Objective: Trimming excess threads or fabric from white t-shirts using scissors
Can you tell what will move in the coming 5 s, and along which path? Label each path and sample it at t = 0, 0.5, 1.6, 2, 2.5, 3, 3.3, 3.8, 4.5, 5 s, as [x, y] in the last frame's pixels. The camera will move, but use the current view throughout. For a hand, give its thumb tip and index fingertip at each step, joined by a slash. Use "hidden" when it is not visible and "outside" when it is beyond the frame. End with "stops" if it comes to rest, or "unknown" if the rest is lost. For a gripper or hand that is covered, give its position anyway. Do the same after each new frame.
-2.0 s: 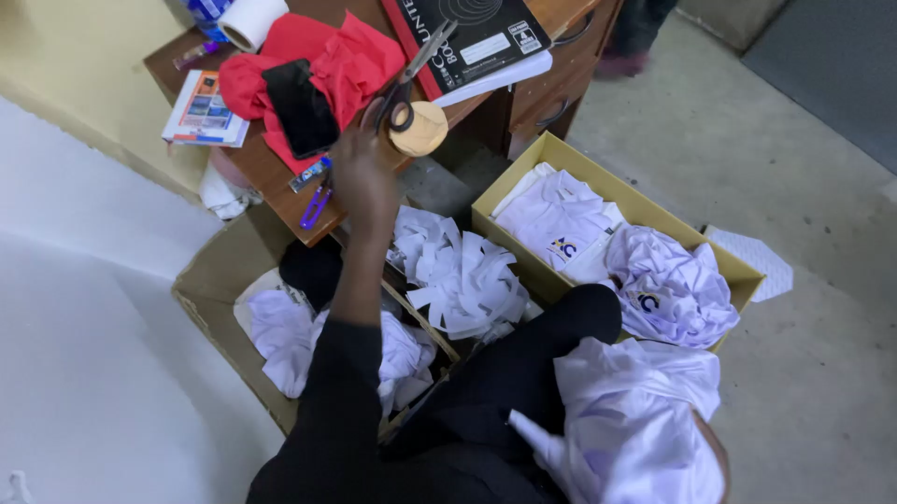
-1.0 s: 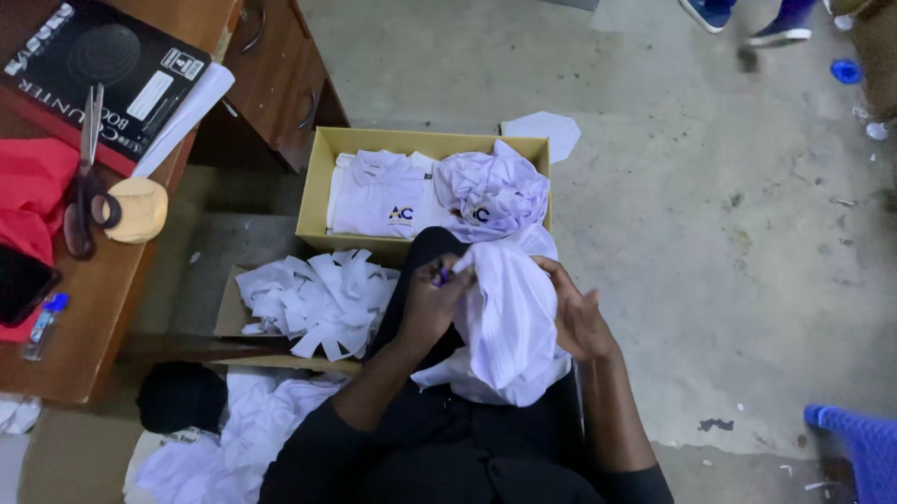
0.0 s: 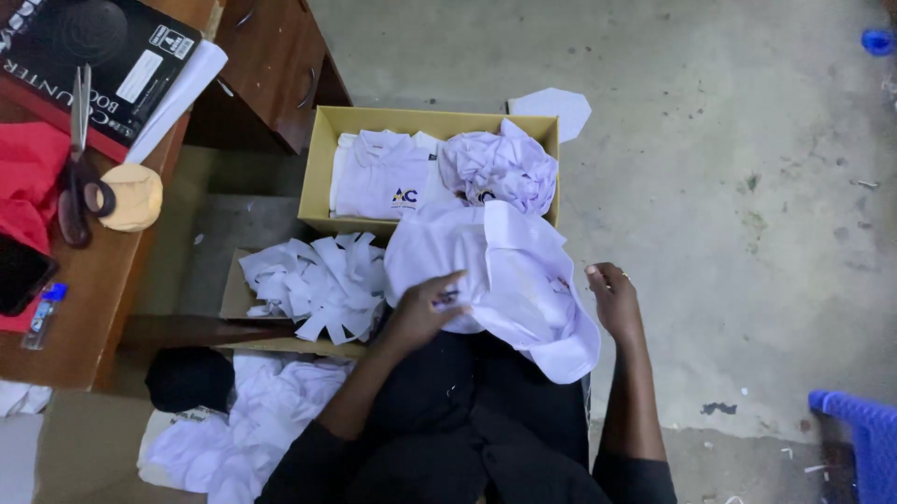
white embroidered polo shirt: [498, 280] [503, 277] [518, 312] [516, 310] [513, 311] stops
purple thread snips: [446, 298] [463, 320] [517, 345] [514, 344] [511, 343] [506, 337] [508, 331] [505, 332] [503, 328] [499, 324]
left hand: [461, 312]/[461, 272] [489, 300]/[469, 313] [516, 355]/[518, 320] [513, 354]/[517, 319] [509, 352]/[514, 317] [502, 347]/[513, 320] [502, 341]/[505, 311] [501, 341]/[503, 311] stops
right hand: [588, 270]/[585, 273] [545, 351]/[560, 356] [570, 345]/[539, 326] [570, 353]/[556, 341] [566, 362]/[559, 346] [560, 343]/[536, 328] [565, 347]/[536, 327] [569, 350]/[544, 334] [575, 358]/[555, 342] [570, 368]/[552, 350]

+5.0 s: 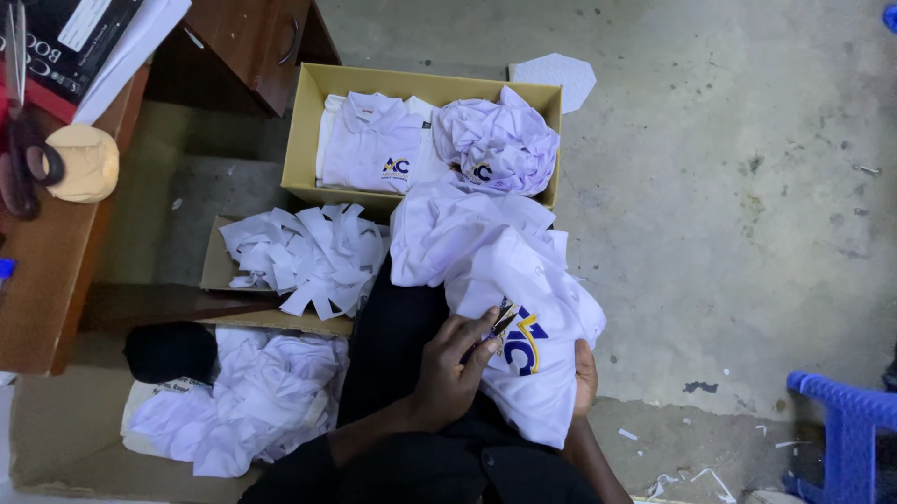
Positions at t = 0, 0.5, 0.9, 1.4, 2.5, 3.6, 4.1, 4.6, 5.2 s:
purple thread snips: [496, 323] [500, 327] [501, 327] [462, 318] [489, 316] [473, 311] [480, 309] [478, 322] [480, 324]
left hand: [494, 341]/[494, 307] [496, 343]/[497, 310] [497, 341]/[503, 311] [488, 322]/[480, 293] [484, 325]/[496, 287] [473, 301]/[494, 267] [491, 315]/[493, 276] [488, 343]/[504, 324] [491, 339]/[504, 328]
right hand: [564, 358]/[546, 337] [561, 366]/[544, 343] [561, 369]/[544, 345] [557, 373]/[542, 346] [553, 379]/[541, 346] [529, 356]/[519, 313] [528, 345]/[518, 314] [556, 338]/[554, 311] [540, 342]/[539, 307]

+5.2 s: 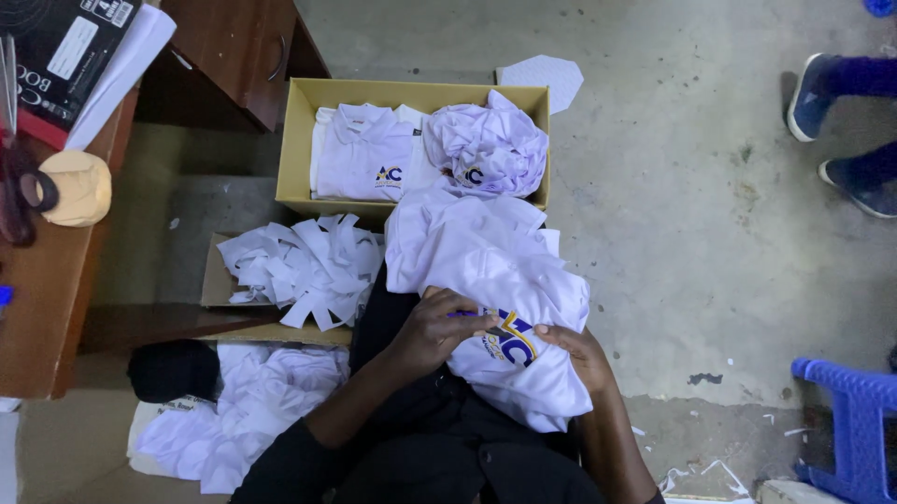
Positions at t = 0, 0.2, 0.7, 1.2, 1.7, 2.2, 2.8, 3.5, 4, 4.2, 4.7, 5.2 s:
left hand: [484, 332]/[497, 321] [485, 333]/[498, 313] [486, 338]/[496, 313] [484, 342]/[491, 318] [481, 332]/[492, 315] [480, 333]/[489, 312] [477, 331]/[490, 314] [468, 331]/[474, 309] [470, 332]/[482, 308] [468, 331]/[481, 307] [469, 327]/[479, 306] [467, 324]/[478, 307]
right hand: [534, 333]/[532, 300] [527, 338]/[530, 295] [553, 311]/[517, 308] [551, 306]/[511, 306] [540, 314]/[501, 311] [538, 320]/[502, 313] [537, 325]/[503, 313] [533, 329]/[501, 312] [534, 333]/[504, 313] [532, 334]/[503, 313] [526, 341]/[498, 315] [523, 345]/[497, 315]

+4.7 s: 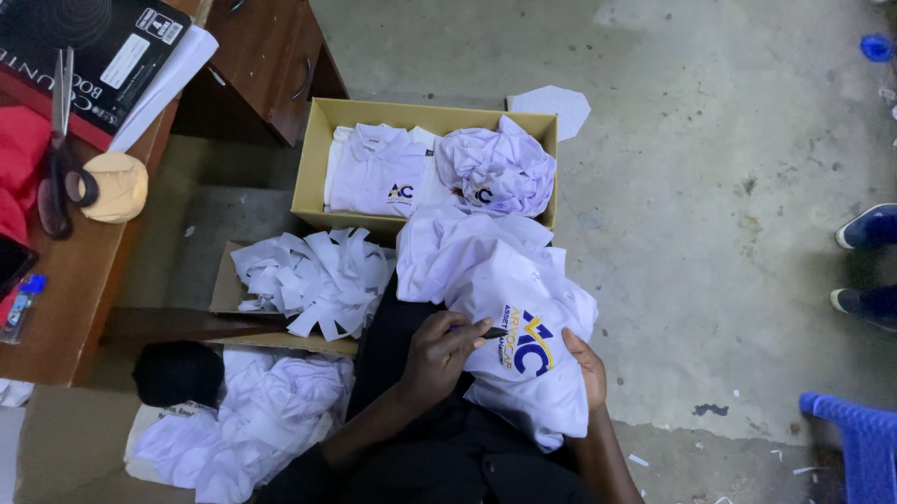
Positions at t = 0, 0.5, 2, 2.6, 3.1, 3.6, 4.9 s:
white embroidered polo shirt: [507, 316] [506, 317] [508, 313] [506, 309] [505, 315] [505, 325] [534, 320]
purple thread snips: [481, 332] [479, 329] [492, 328] [480, 366] hidden hidden [513, 413]
left hand: [481, 336]/[492, 316] [480, 334]/[491, 317] [486, 333]/[498, 315] [511, 393]/[505, 371] [480, 258]/[495, 229] [511, 275]/[502, 285] [529, 431]/[527, 434]
right hand: [535, 355]/[508, 329] [533, 358]/[507, 329] [536, 367]/[516, 328] [531, 371]/[509, 327] [528, 346]/[510, 299] [559, 346]/[544, 332] [554, 315]/[534, 309]

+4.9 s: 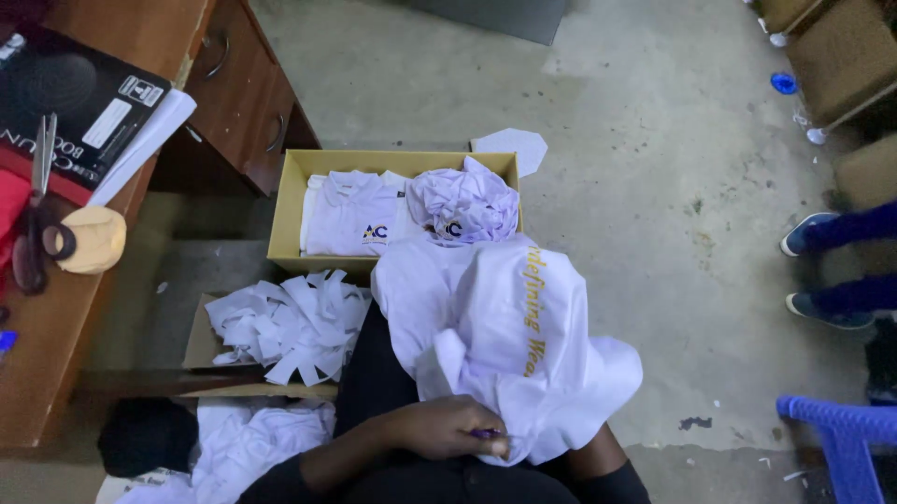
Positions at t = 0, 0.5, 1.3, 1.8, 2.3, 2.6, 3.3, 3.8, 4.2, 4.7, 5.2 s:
white embroidered polo shirt: [502, 343] [491, 335] [473, 346] [475, 345] [477, 339] stops
purple thread snips: [485, 434] [385, 293] [377, 303] [432, 275] [473, 352] [470, 353] [472, 353] stops
left hand: [501, 449]/[501, 454] [430, 288]/[421, 294] [425, 278]/[423, 289] [447, 285]/[431, 257] [474, 367]/[482, 333] [474, 366]/[483, 335] [475, 361]/[482, 336] [475, 365]/[481, 338] [479, 373]/[488, 349] stops
right hand: [523, 338]/[504, 335] [568, 313]/[540, 315] [550, 319]/[526, 305] [527, 352]/[507, 324] [513, 339]/[500, 311] [508, 339]/[501, 311] [503, 350]/[496, 316] [522, 334]/[504, 322] [524, 336]/[511, 320] [531, 339]/[520, 326] [534, 340]/[522, 333]

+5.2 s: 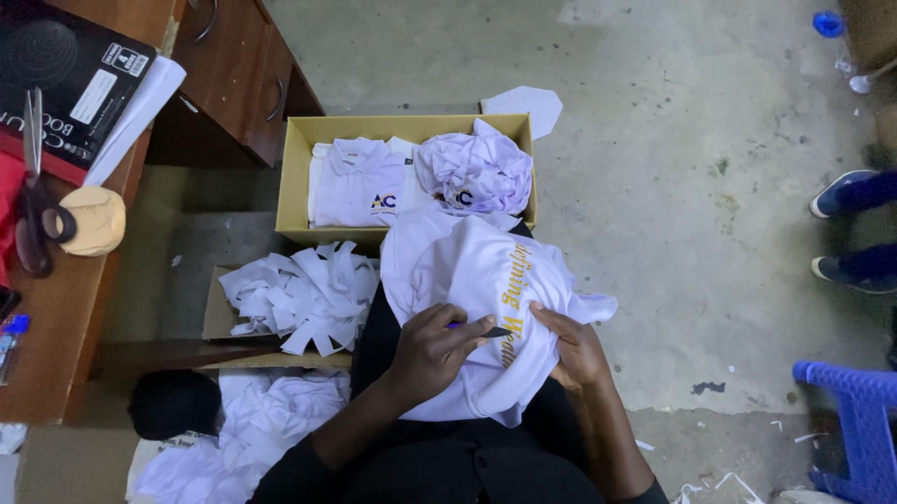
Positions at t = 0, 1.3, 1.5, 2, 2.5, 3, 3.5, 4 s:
left hand: [485, 339]/[495, 321] [488, 338]/[497, 298] [488, 335]/[494, 301] [484, 332]/[496, 302] stops
right hand: [543, 311]/[531, 303] [534, 311]/[526, 281] [532, 310]/[528, 277] [522, 307]/[530, 276] [520, 311]/[529, 279] [514, 313]/[525, 280] [517, 314]/[522, 282] [522, 316]/[528, 284]

